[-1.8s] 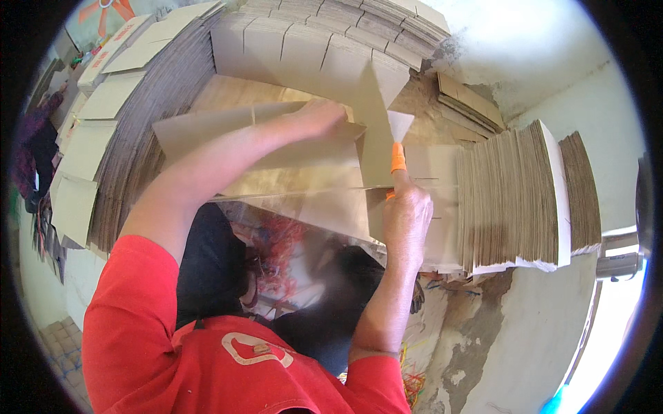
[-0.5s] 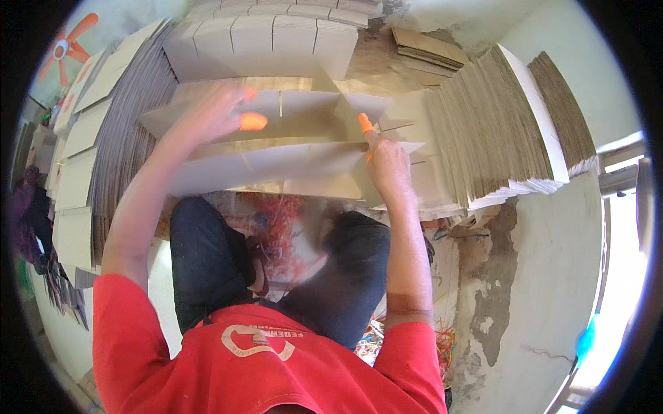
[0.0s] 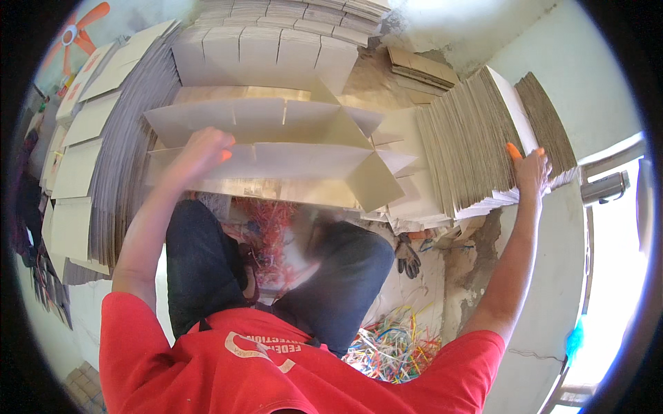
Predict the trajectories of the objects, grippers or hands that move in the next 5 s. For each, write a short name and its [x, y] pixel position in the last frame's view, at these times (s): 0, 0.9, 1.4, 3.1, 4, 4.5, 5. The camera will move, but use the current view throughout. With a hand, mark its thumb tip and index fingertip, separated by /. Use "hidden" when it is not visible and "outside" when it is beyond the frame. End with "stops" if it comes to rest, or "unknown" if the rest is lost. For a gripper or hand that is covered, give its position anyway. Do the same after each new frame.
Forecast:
long slotted cardboard strip: [264, 121] [264, 121] [264, 121] [221, 97] [222, 112] [226, 121] [217, 119]
long slotted cardboard strip: [275, 161] [258, 165] [255, 172] [242, 165] stops
short slotted cardboard sheet: [514, 112] [417, 54] [335, 102] [310, 93] [316, 119] [316, 117] [309, 115]
left hand: [225, 157]/[227, 145] [249, 156]/[249, 132] [267, 154]/[270, 145] [258, 88]/[261, 93] [253, 103]/[259, 99] stops
right hand: [514, 149]/[538, 147] [471, 94]/[476, 54] [394, 121]/[392, 79] [365, 143]/[356, 92] [370, 162]/[353, 114] [362, 144]/[343, 95] [350, 141]/[332, 92]

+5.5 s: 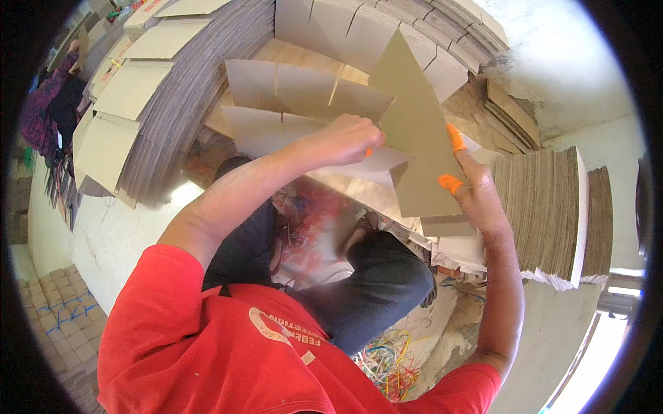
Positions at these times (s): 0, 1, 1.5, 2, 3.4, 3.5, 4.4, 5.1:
long slotted cardboard strip: [331, 95] [331, 117] [329, 103] stops
long slotted cardboard strip: [316, 140] [331, 151] [331, 151] [348, 155] [320, 156] [321, 156] [337, 149] [350, 153]
short slotted cardboard sheet: [414, 129] [411, 132] [397, 146] stops
short slotted cardboard sheet: hidden hidden hidden [581, 198] [371, 112] [365, 113] [342, 137] [342, 137]
short slotted cardboard sheet: hidden hidden hidden hidden hidden hidden [581, 217] [581, 197]
left hand: [366, 151]/[365, 146] [354, 102]/[355, 97] [349, 89]/[357, 61] [273, 137]/[282, 112] [313, 139]/[316, 135] [315, 138]/[316, 134] [288, 143]/[291, 110] [271, 141]/[276, 113]
right hand: [446, 183]/[451, 130] [441, 196]/[448, 147] [488, 182]/[497, 162] [565, 236]/[572, 243] [412, 143]/[422, 92] [407, 140]/[411, 89] [534, 178]/[560, 158] [572, 238]/[577, 239]

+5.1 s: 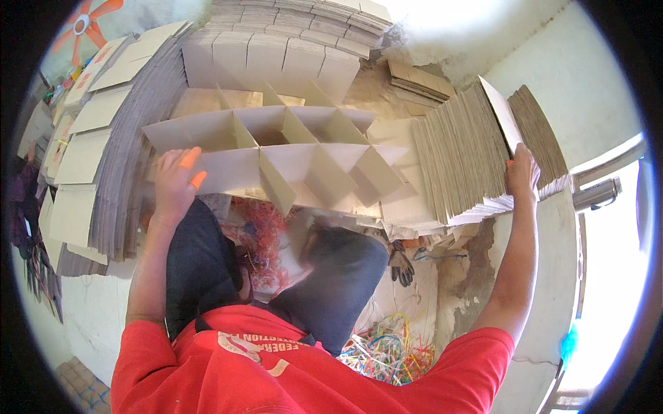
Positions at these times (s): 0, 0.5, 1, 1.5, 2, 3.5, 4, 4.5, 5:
long slotted cardboard strip: [271, 166] [253, 165] [221, 174] [216, 176] [217, 168] [88, 82] hidden hidden hidden
short slotted cardboard sheet: [501, 117] [527, 59] [183, 120] [177, 122] [189, 160] hidden hidden hidden hidden
short slotted cardboard sheet: hidden [493, 122] [493, 122] [493, 122] [493, 122] [493, 122] [498, 113] [520, 108] [260, 96]
left hand: [200, 174]/[196, 149] [181, 174]/[172, 149] [192, 166]/[190, 158] [192, 166]/[190, 160] [194, 162]/[192, 156] [111, 87]/[109, 78] [109, 123]/[110, 123] [125, 118]/[116, 100] [221, 105]/[222, 99]
right hand: [512, 158]/[518, 156] [534, 117]/[541, 98] [265, 104]/[264, 55] [241, 102]/[239, 62] [227, 163]/[215, 137] [449, 147]/[457, 124] [514, 158]/[521, 149] [528, 145]/[531, 133] [327, 136]/[324, 111]

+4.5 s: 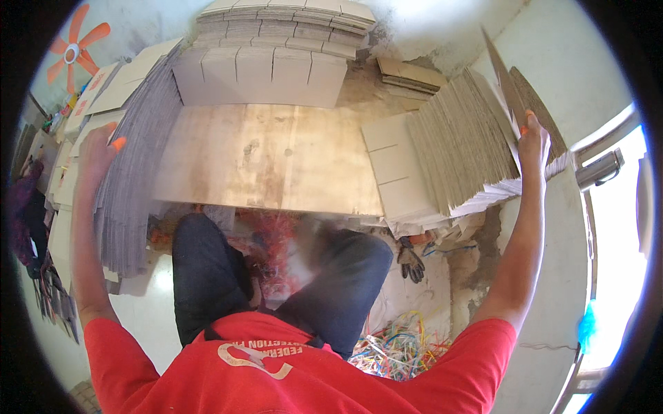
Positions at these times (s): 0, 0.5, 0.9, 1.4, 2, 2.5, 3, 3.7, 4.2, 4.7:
short slotted cardboard sheet: [508, 88] [247, 107] [308, 69] [369, 63] [365, 61] [365, 58] [348, 59] [342, 66] [334, 67] [340, 66]
long slotted cardboard strip: [259, 78] [259, 78] [259, 78] [252, 85] [249, 85] [250, 80] [240, 96] [246, 113] [248, 128] [271, 133]
left hand: [121, 143]/[111, 126] [211, 120]/[212, 115] [256, 91]/[254, 90] [279, 69]/[285, 55] [280, 69]/[283, 64] [281, 71]/[287, 65] [287, 85]/[286, 86] [299, 96]/[300, 95] [299, 103]/[300, 102] [310, 113]/[310, 109]
right hand: [521, 124]/[522, 112] [316, 140]/[311, 115] [338, 109]/[355, 79] [371, 103]/[398, 83] [366, 101]/[393, 80] [366, 103]/[390, 81] [354, 101]/[376, 72] [354, 109]/[365, 76] [353, 108]/[364, 78] [349, 121]/[355, 88]

